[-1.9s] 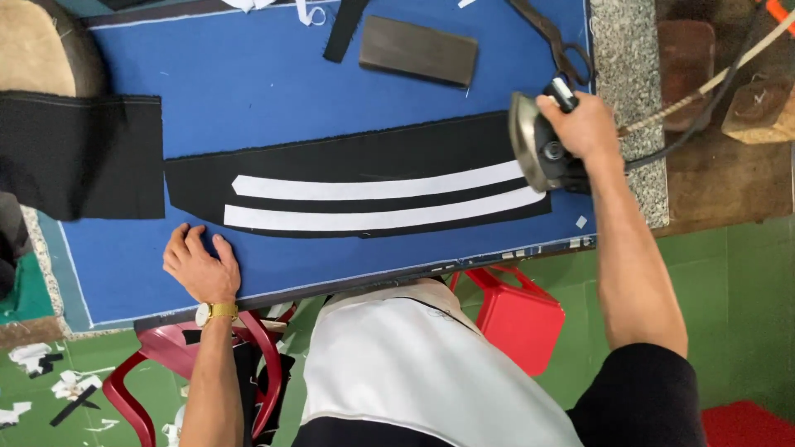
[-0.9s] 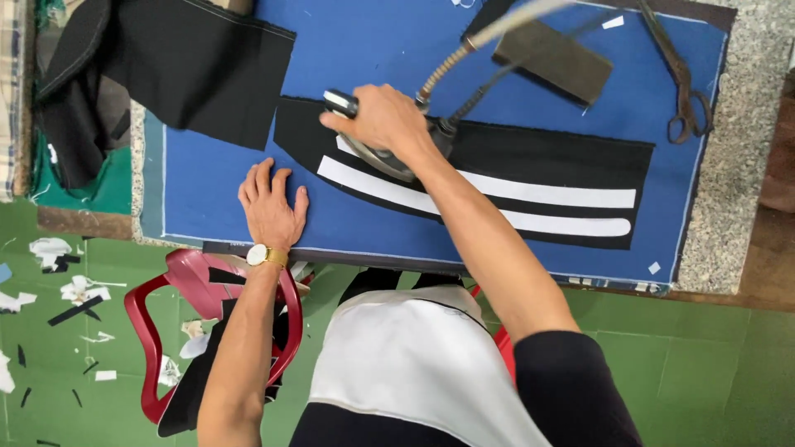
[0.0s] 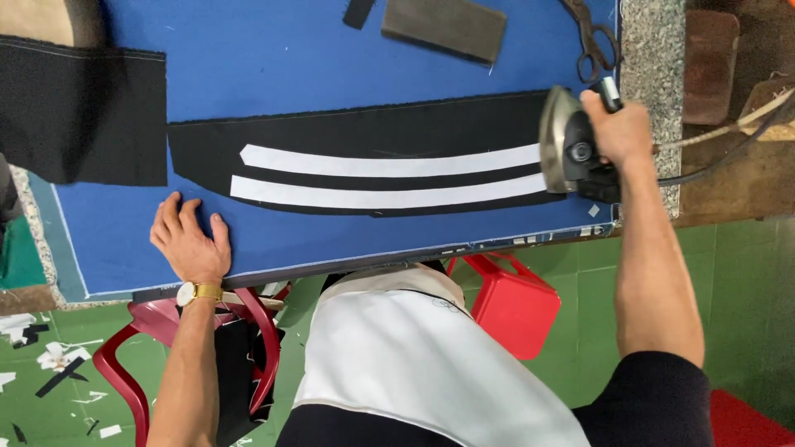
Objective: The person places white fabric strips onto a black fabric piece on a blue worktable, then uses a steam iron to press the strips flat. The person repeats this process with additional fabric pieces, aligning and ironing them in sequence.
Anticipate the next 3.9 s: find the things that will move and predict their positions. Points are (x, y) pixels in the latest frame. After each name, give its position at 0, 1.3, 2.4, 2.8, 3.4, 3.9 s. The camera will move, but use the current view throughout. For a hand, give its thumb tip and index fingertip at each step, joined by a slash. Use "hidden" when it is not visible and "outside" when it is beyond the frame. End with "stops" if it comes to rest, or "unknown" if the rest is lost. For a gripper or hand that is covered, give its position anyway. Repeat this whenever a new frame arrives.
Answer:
steam iron: (578, 145) (407, 187) (580, 159) (476, 179) (242, 186) (221, 191)
left hand: (217, 214)/(198, 202) (194, 217)/(179, 210) (196, 216)/(178, 208) (195, 218)/(173, 210) (192, 218)/(168, 211) (180, 222)/(169, 213)
right hand: (576, 96)/(585, 126) (346, 181)/(371, 183) (583, 115)/(601, 141) (453, 170)/(483, 179) (190, 170)/(223, 179) (154, 177)/(198, 185)

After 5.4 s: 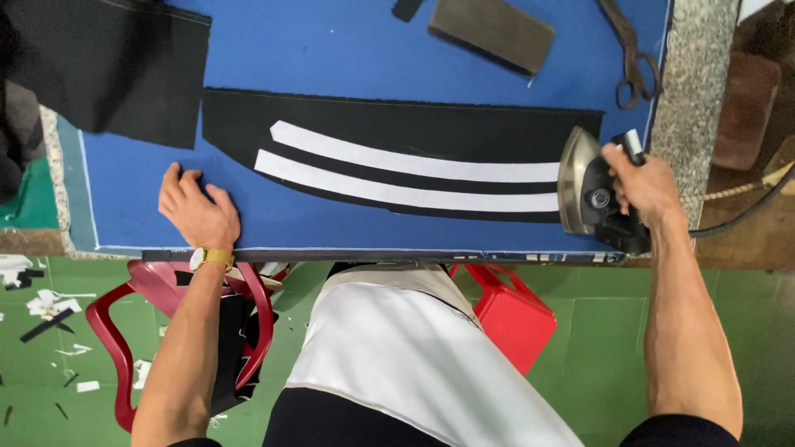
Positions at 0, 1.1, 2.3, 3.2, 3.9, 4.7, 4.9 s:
steam iron: (599, 192) (251, 144) (599, 179) (432, 184) (268, 152) (604, 170) (599, 170)
right hand: (607, 148)/(615, 176) (197, 112)/(237, 130) (614, 134)/(619, 166) (400, 169)/(430, 181) (207, 120)/(250, 139) (623, 117)/(621, 152) (617, 117)/(618, 153)

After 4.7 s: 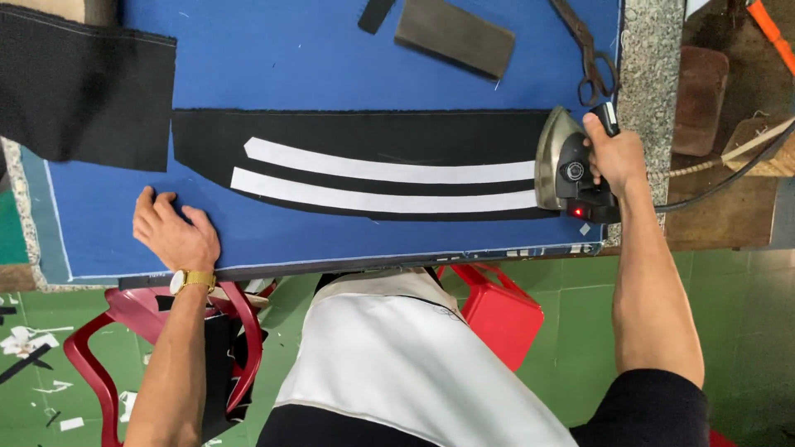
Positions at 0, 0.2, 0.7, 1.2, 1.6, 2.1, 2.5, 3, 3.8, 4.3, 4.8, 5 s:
steam iron: (574, 166) (569, 166) (379, 187) (232, 192) (237, 191) (280, 193) (424, 200) (566, 178) (379, 195) (215, 190) (299, 199) (402, 197)
left hand: (185, 209)/(173, 198) (185, 209)/(172, 199) (185, 209)/(169, 198) (181, 210)/(167, 200) (182, 209)/(168, 200) (147, 209)/(111, 201) stops
right hand: (587, 116)/(588, 149) (582, 116)/(585, 149) (340, 178)/(370, 186) (167, 189)/(213, 191) (179, 203)/(219, 197) (218, 211)/(259, 205) (379, 215)/(409, 209) (556, 156)/(580, 177) (336, 211)/(371, 210) (146, 174)/(202, 182) (252, 180)/(290, 196) (372, 170)/(394, 185)

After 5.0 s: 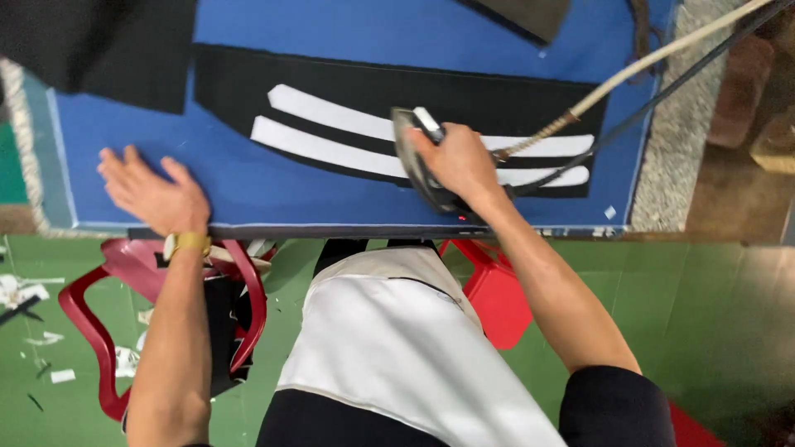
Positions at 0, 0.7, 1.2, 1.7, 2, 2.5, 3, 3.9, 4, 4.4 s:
steam iron: (439, 161) (615, 166) (478, 164) (282, 136) (276, 134) (284, 130) (294, 128) stops
left hand: (163, 156)/(126, 145) (165, 156)/(130, 145) (169, 162)/(127, 149) (185, 165)/(145, 145) (188, 164)/(152, 144) (192, 172)/(149, 144) stops
right hand: (411, 129)/(429, 148) (636, 113)/(636, 149) (461, 129)/(483, 155) (232, 101)/(275, 117) (225, 97)/(274, 111) (225, 104)/(261, 87) (237, 98)/(272, 95) (229, 98)/(268, 89) (232, 99)/(269, 92) (232, 99)/(275, 95)

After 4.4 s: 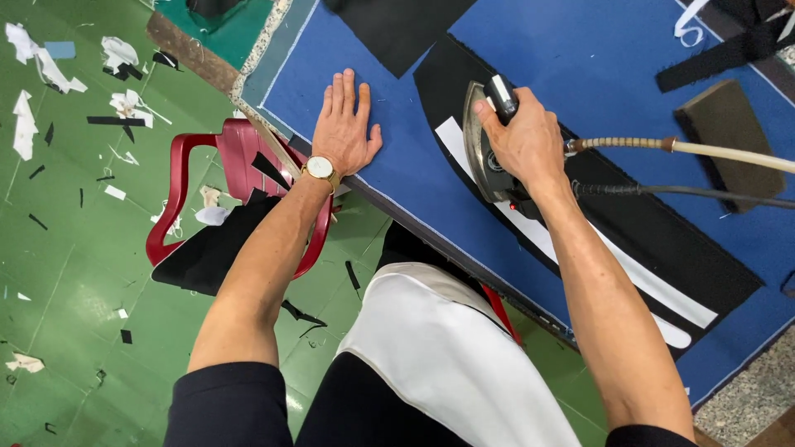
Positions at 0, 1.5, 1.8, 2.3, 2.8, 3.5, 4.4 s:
steam iron: (501, 147) (734, 349) (740, 352) (604, 222) (544, 121) (671, 256) (719, 319)
right hand: (476, 100)/(501, 114) (791, 324)/(773, 347) (779, 320)/(773, 354) (576, 193)/(588, 198) (508, 67)/(527, 91) (693, 211)/(688, 236) (731, 289)/(724, 302)

